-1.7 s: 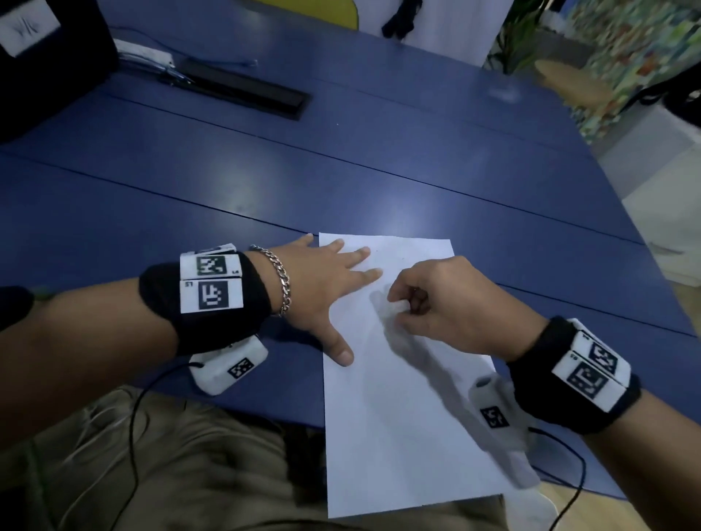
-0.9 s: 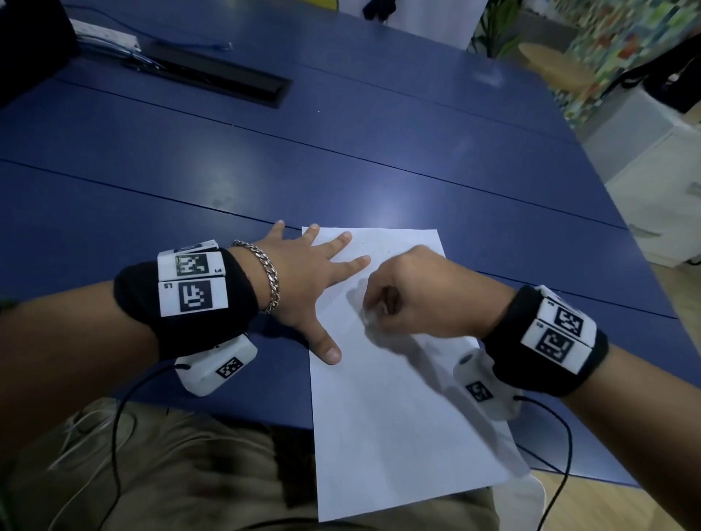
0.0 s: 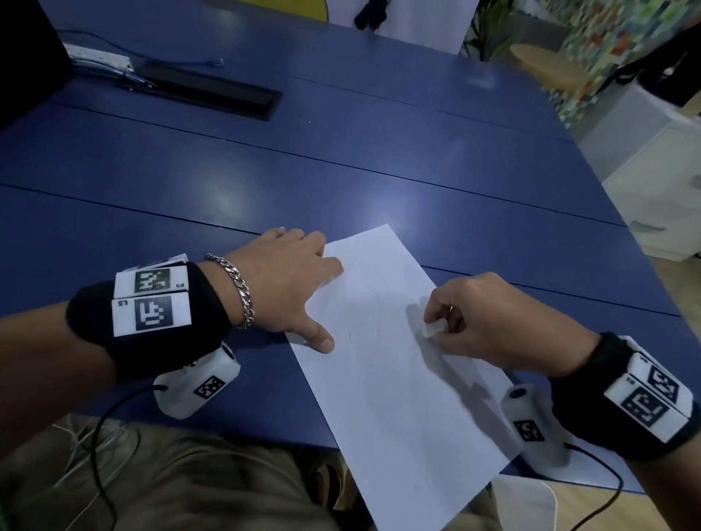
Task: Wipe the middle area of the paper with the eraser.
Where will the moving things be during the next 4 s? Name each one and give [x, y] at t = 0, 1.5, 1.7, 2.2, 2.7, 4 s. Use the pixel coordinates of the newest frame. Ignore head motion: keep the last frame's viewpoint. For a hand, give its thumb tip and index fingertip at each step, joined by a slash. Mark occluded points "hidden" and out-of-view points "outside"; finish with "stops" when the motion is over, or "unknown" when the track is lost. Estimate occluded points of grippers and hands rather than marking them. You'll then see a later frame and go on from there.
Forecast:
white sheet of paper: [389, 361] [375, 367] stops
small white eraser: [435, 327] [361, 283] [356, 314] [361, 309] [369, 298] [380, 302]
left hand: [338, 349]/[336, 273] [330, 352]/[350, 255] [331, 353]/[349, 255] [332, 352]/[347, 255] [332, 352]/[347, 256] [331, 374]/[364, 265]
right hand: [437, 335]/[435, 330] [365, 292]/[357, 281] [355, 325]/[350, 312] [360, 317]/[361, 308] [371, 307]/[366, 299] [384, 306]/[379, 297]

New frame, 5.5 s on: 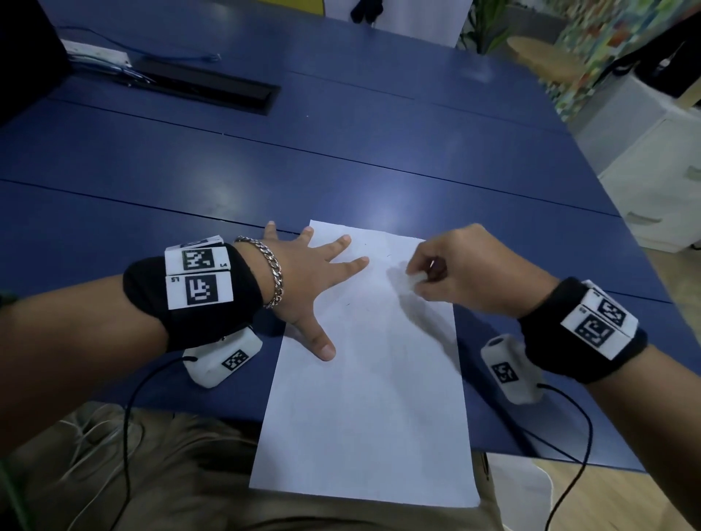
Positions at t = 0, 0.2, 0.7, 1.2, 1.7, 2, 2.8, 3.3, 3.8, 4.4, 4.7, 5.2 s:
small white eraser: [415, 280] [419, 292] [389, 270] [392, 270] [388, 287] [391, 290] [398, 278] [393, 290] [416, 282] [394, 287] [404, 276] [390, 292]
left hand: [331, 361]/[363, 256] [346, 348]/[364, 260] [362, 344]/[374, 250] [362, 343]/[375, 248] [362, 345]/[374, 249] [362, 346]/[378, 253] [362, 345]/[379, 251] [364, 345]/[380, 251] [351, 349]/[381, 250] [327, 356]/[375, 249] stops
right hand: [421, 285]/[410, 277] [423, 295]/[418, 292] [393, 277]/[383, 265] [397, 276]/[384, 265] [391, 293]/[381, 281] [396, 294]/[386, 284] [403, 284]/[391, 277] [399, 294]/[391, 289] [423, 280]/[415, 284] [401, 289]/[395, 292] [412, 279]/[405, 279] [395, 293]/[393, 296]

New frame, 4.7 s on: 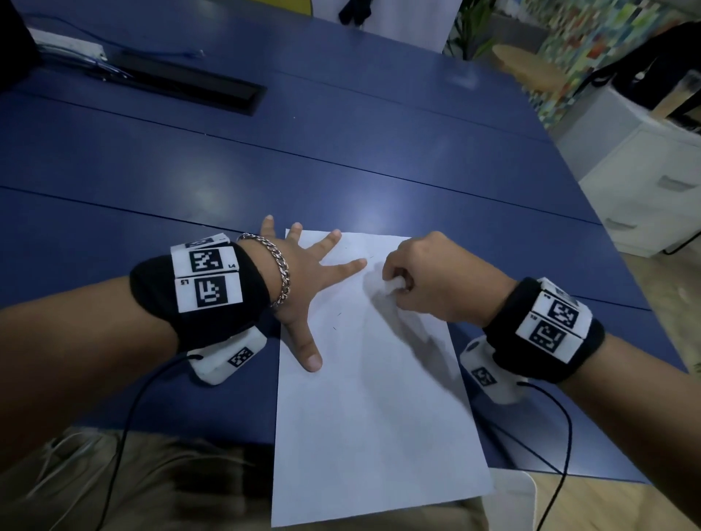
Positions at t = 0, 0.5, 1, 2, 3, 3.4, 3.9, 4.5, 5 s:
white sheet of paper: [367, 359] [367, 359] [361, 356] [363, 353] [363, 353] [363, 353] [363, 353] [363, 353] [322, 367]
small white eraser: [393, 285] [379, 302] [431, 301] [372, 308] [368, 307] [359, 316] [380, 291] [439, 286] [410, 349]
left hand: [315, 371]/[363, 256] [315, 373]/[364, 256] [312, 348]/[354, 232] [315, 371]/[359, 258] [312, 372]/[359, 258] [313, 373]/[360, 259] [313, 373]/[359, 258] [311, 372]/[356, 254] [259, 364]/[332, 243]
right hand: [402, 288]/[394, 288] [384, 303]/[382, 306] [432, 306]/[428, 294] [378, 311]/[374, 310] [372, 310]/[372, 313] [363, 318]/[364, 323] [382, 299]/[380, 293] [440, 296]/[436, 284] [415, 354]/[403, 347]

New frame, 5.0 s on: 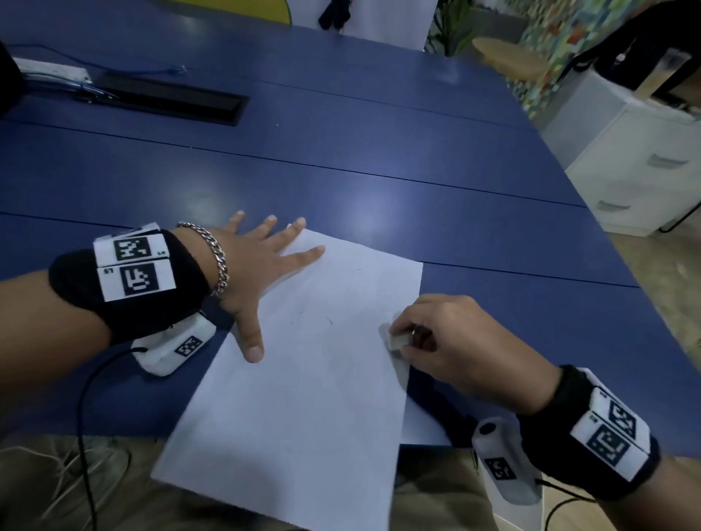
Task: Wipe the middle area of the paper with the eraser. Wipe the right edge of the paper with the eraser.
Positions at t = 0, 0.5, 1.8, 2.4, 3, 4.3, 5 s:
white sheet of paper: [315, 363] [306, 352] [314, 355] [302, 350] stops
small white eraser: [400, 340] [431, 285] [420, 311] [389, 284] [380, 305] stops
left hand: [254, 365]/[319, 243] [328, 355]/[373, 251] [361, 357]/[378, 261] [350, 358]/[382, 259] [352, 357]/[382, 258] [366, 353]/[374, 251] [367, 352]/[374, 252]
right hand: [404, 345]/[393, 339] [435, 295]/[427, 285] [426, 310]/[416, 312] [393, 285]/[386, 285] [386, 306]/[382, 308] [375, 309]/[375, 310] [381, 311]/[381, 316]

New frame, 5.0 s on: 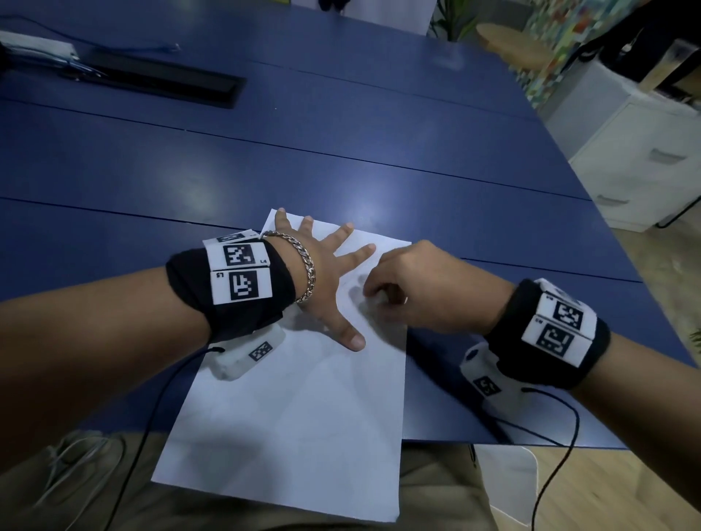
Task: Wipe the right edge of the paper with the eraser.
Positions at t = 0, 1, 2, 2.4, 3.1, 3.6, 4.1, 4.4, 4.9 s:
small white eraser: [377, 299] [391, 267] [392, 278] [392, 289] [391, 297] [372, 317] [372, 313] [411, 249] [387, 278]
left hand: [368, 345]/[375, 242] [350, 356]/[377, 247] [352, 361]/[380, 245] [352, 361]/[380, 246] [353, 359]/[380, 246] [355, 360]/[382, 247] [355, 361]/[381, 246] [351, 360]/[379, 246] [348, 358]/[379, 245]
right hand: [383, 303]/[383, 308] [395, 269]/[392, 267] [392, 282]/[392, 280] [395, 291]/[392, 289] [394, 300]/[395, 301] [374, 322]/[381, 323] [371, 319]/[383, 321] [414, 255]/[412, 253] [392, 276]/[392, 280]

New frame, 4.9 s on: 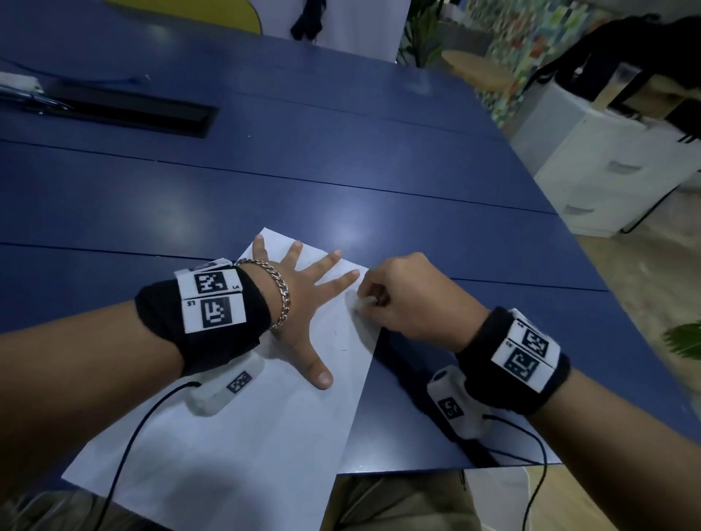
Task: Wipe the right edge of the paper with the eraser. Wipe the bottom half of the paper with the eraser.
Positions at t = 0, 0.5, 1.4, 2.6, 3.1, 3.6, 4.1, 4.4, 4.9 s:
white sheet of paper: [266, 381] [266, 381] [266, 381] [266, 381] [266, 381] [272, 353] [277, 332] stops
small white eraser: [365, 302] [387, 297] [340, 323] [359, 318] [408, 300] [366, 309] [348, 307] [350, 331] [357, 306]
left hand: [327, 389]/[356, 269] [330, 385]/[355, 267] [319, 377]/[345, 270] [321, 378]/[345, 270] [226, 246]/[246, 184] [297, 408]/[315, 296] [315, 390]/[340, 282] [309, 397]/[344, 281] [310, 398]/[343, 280]
right hand: [369, 300]/[369, 304] [388, 304]/[383, 297] [345, 324]/[341, 325] [363, 323]/[361, 326] [410, 310]/[407, 302] [369, 314]/[360, 306] [354, 309]/[347, 305] [353, 340]/[352, 330] [361, 317]/[353, 310]

